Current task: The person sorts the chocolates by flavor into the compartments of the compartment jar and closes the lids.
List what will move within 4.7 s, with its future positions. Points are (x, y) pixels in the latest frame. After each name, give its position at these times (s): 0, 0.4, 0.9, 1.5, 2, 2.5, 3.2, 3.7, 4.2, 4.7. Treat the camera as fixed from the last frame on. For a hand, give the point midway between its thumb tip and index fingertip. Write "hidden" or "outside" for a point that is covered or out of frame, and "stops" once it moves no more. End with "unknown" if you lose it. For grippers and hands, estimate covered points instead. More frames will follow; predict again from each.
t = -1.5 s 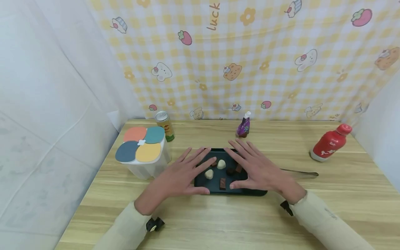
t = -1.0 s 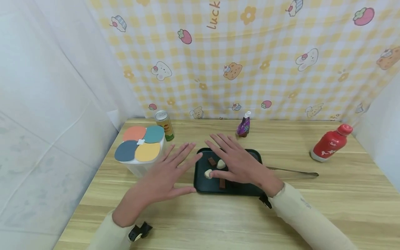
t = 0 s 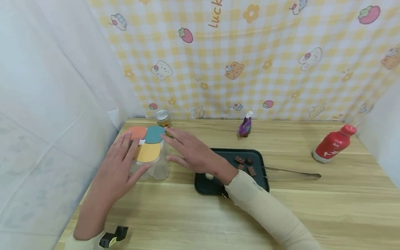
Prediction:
left hand: (139, 153) (140, 154) (141, 154) (141, 153) (141, 153) (140, 150) (138, 140) (133, 137) stops
right hand: (162, 148) (155, 148) (155, 148) (155, 148) (155, 148) (153, 144) (152, 138) (152, 137) (155, 138) (186, 144)

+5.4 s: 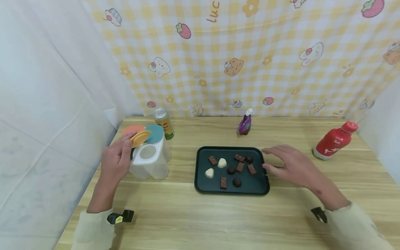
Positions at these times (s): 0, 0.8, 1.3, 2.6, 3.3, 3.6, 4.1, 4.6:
metal tongs: (293, 172) (293, 172) (289, 170) (249, 161) (247, 161) (246, 160) (247, 161) (247, 157)
right hand: (261, 160) (294, 174) (291, 176) (251, 164) (246, 164) (246, 164) (247, 165) (249, 160)

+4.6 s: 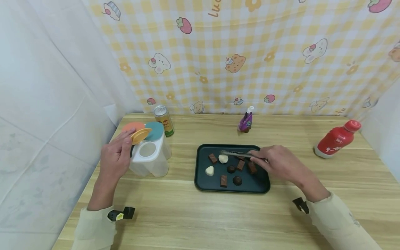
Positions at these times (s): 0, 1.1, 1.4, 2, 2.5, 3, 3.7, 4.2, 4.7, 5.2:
metal tongs: (248, 156) (248, 159) (248, 159) (247, 154) (217, 143) (181, 145) (175, 148) (175, 148) (187, 149) (215, 163)
white heart-shaped chocolate: (223, 159) (223, 159) (223, 160) (222, 154) (189, 140) (153, 143) (148, 148) (161, 165) stops
right hand: (250, 159) (249, 162) (248, 162) (250, 157) (220, 146) (185, 147) (179, 150) (180, 149) (192, 151) (216, 165)

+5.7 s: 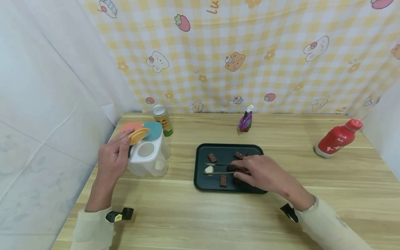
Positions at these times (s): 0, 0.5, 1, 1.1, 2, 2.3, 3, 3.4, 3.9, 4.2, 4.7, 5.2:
metal tongs: (231, 169) (234, 170) (234, 171) (234, 171) (232, 165) (222, 156) (178, 148) (173, 149) (174, 149) (177, 148) (208, 146) (268, 152)
white heart-shaped chocolate: (209, 170) (209, 170) (209, 169) (209, 170) (204, 162) (192, 151) (149, 144) (144, 147) (146, 150) (156, 166) stops
right hand: (232, 171) (235, 172) (236, 172) (235, 172) (233, 167) (223, 158) (182, 152) (176, 153) (176, 154) (177, 154) (208, 155) (266, 163)

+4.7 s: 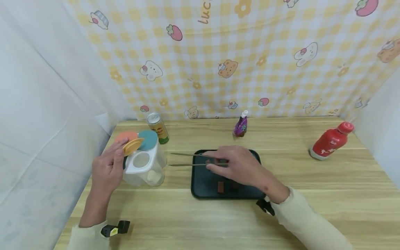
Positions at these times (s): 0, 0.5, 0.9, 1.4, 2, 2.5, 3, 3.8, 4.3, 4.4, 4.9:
metal tongs: (199, 160) (257, 167) (276, 171) (284, 176) (283, 177) (283, 178) (290, 182) stops
left hand: (121, 147) (121, 147) (122, 150) (121, 146) (121, 146) (121, 147) (121, 146) (122, 146) (124, 146) (126, 147) (132, 153)
right hand: (204, 163) (262, 168) (279, 174) (286, 176) (284, 177) (283, 177) (275, 167) (170, 151) (150, 141) (150, 142) (148, 147)

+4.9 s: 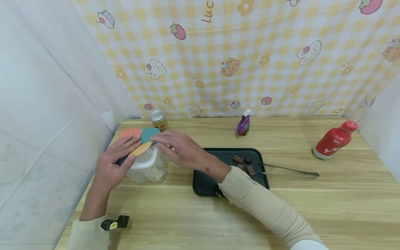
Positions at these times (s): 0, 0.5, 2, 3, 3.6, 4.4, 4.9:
left hand: (135, 149) (136, 153) (136, 153) (133, 150) (115, 136) (122, 149) (126, 162)
right hand: (151, 143) (150, 149) (147, 157) (148, 158) (134, 165) (149, 157) (150, 163)

